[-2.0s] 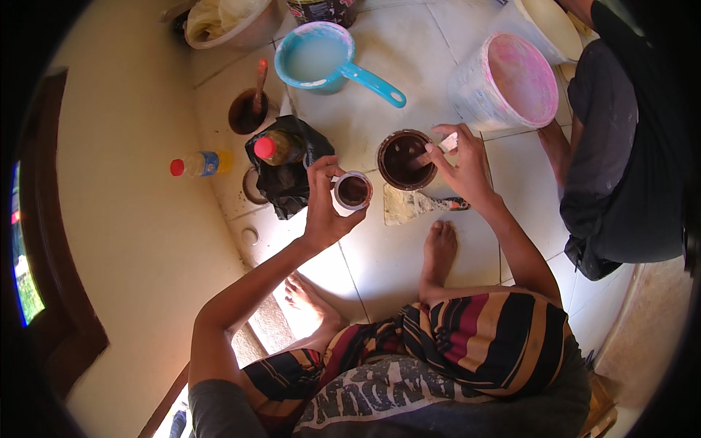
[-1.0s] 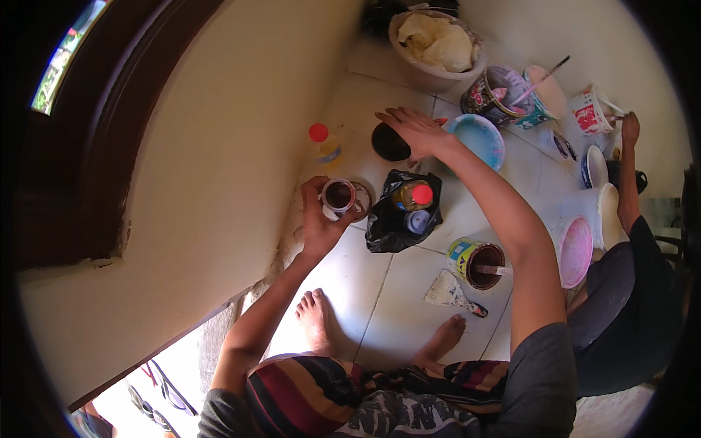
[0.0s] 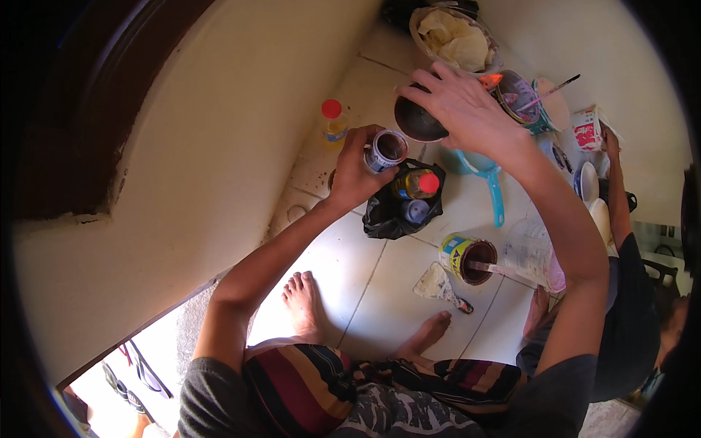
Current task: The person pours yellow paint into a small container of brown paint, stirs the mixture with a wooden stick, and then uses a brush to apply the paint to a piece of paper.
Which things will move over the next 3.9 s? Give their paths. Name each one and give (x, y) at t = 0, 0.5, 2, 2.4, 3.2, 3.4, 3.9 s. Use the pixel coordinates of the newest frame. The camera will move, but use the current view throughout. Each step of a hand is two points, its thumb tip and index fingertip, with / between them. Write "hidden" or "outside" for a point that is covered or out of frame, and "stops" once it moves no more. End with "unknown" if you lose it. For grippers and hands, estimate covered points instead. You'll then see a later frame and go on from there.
small white and blue paint can: (386, 151) (389, 147) (398, 140) (397, 138) (400, 139) (401, 139) (394, 139)
brown-stained cup with an orange-handled brush: (424, 114) (427, 112) (430, 103) (431, 99) (435, 97) (436, 97) (436, 108)
left hand: (392, 169)/(380, 131) (398, 166)/(385, 127) (406, 161)/(391, 117) (407, 159)/(391, 115) (411, 158)/(395, 114) (412, 157)/(396, 113) (406, 158)/(390, 116)
right hand: (446, 132)/(407, 91) (450, 128)/(412, 90) (439, 114)/(408, 86) (438, 119)/(407, 84) (439, 117)/(412, 84) (438, 113)/(420, 87) (459, 129)/(422, 78)

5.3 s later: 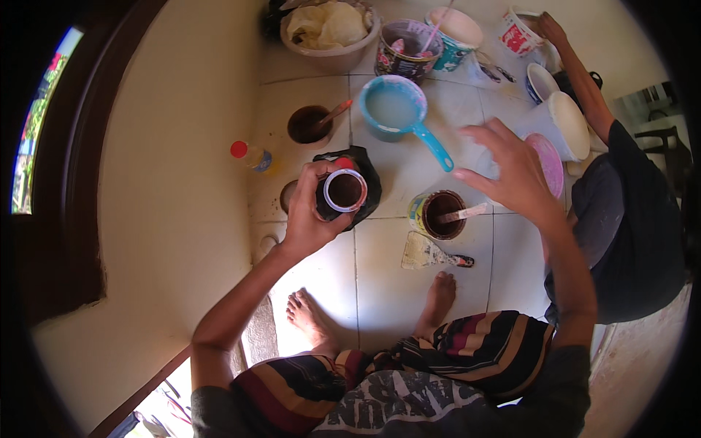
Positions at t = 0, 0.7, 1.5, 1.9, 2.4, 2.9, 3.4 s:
small white and blue paint can: (345, 191) (409, 191) (427, 196) (431, 201) (433, 200) (435, 202) (437, 207)
wooden stirring stick: (463, 214) (461, 220) (510, 219) (482, 219) (480, 219) (482, 222) (486, 218)
left hand: (351, 208)/(334, 168) (418, 204)/(404, 172) (423, 212)/(430, 182) (427, 213)/(432, 185) (428, 213)/(433, 183) (425, 217)/(440, 187) (426, 223)/(444, 190)
right hand: (467, 174)/(466, 126) (460, 223)/(462, 218) (541, 224)/(532, 220) (480, 231)/(489, 220) (479, 230)/(485, 218) (480, 228)/(486, 218) (487, 228)/(491, 218)

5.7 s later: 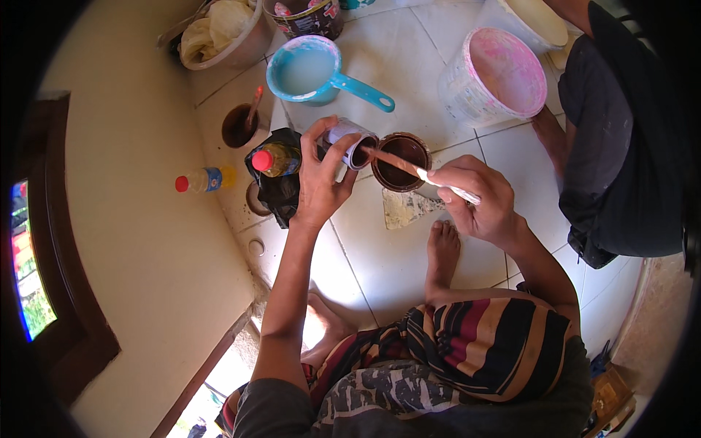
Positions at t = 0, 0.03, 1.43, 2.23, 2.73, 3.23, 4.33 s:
small white and blue paint can: (353, 143) (353, 143) (376, 155) (378, 153) (381, 160) (374, 170) (373, 153)
wooden stirring stick: (422, 174) (421, 172) (426, 183) (413, 180) (416, 164) (425, 172) (440, 163)
left hand: (358, 163)/(357, 134) (359, 164)/(358, 134) (374, 176)/(381, 143) (381, 174)/(370, 134) (377, 185)/(379, 137) (370, 195)/(374, 132) (370, 173)/(365, 134)
right hand: (434, 190)/(436, 176) (434, 190)/(436, 175) (437, 202)/(439, 187) (421, 197)/(421, 180) (420, 175)/(413, 160) (433, 180)/(425, 164) (453, 170)/(450, 158)

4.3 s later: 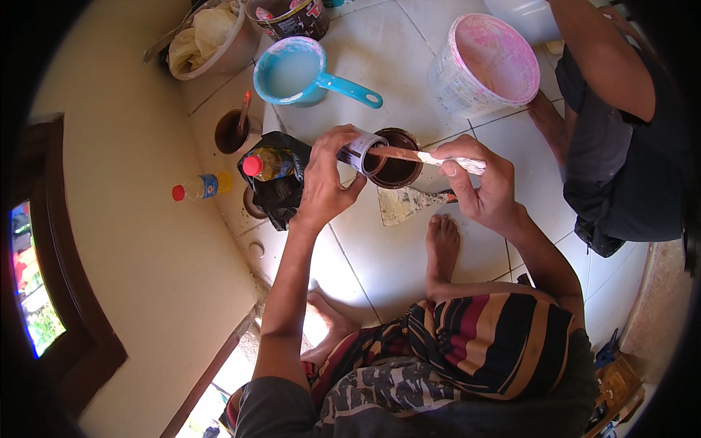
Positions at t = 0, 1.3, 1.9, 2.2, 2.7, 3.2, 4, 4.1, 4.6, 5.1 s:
small white and blue paint can: (363, 151) (369, 151) (366, 156) (371, 160) (373, 159) (362, 155) (371, 156) (370, 156) (370, 171) (366, 170)
wooden stirring stick: (427, 158) (436, 168) (425, 172) (422, 175) (421, 171) (411, 172) (401, 183) (406, 183) (424, 163) (425, 160)
left hand: (362, 171)/(352, 133) (367, 170)/(357, 139) (370, 176)/(352, 132) (374, 180)/(354, 132) (376, 178)/(352, 134) (373, 174)/(342, 130) (377, 179)/(349, 129) (376, 180)/(350, 129) (362, 195)/(365, 149) (360, 192)/(364, 148)
right hand: (442, 165)/(437, 152) (454, 173)/(452, 160) (439, 190)/(439, 173) (432, 192)/(431, 173) (430, 189)/(429, 171) (418, 196)/(415, 178) (414, 201)/(408, 186) (415, 200)/(410, 185) (445, 175)/(432, 165) (440, 172)/(429, 165)

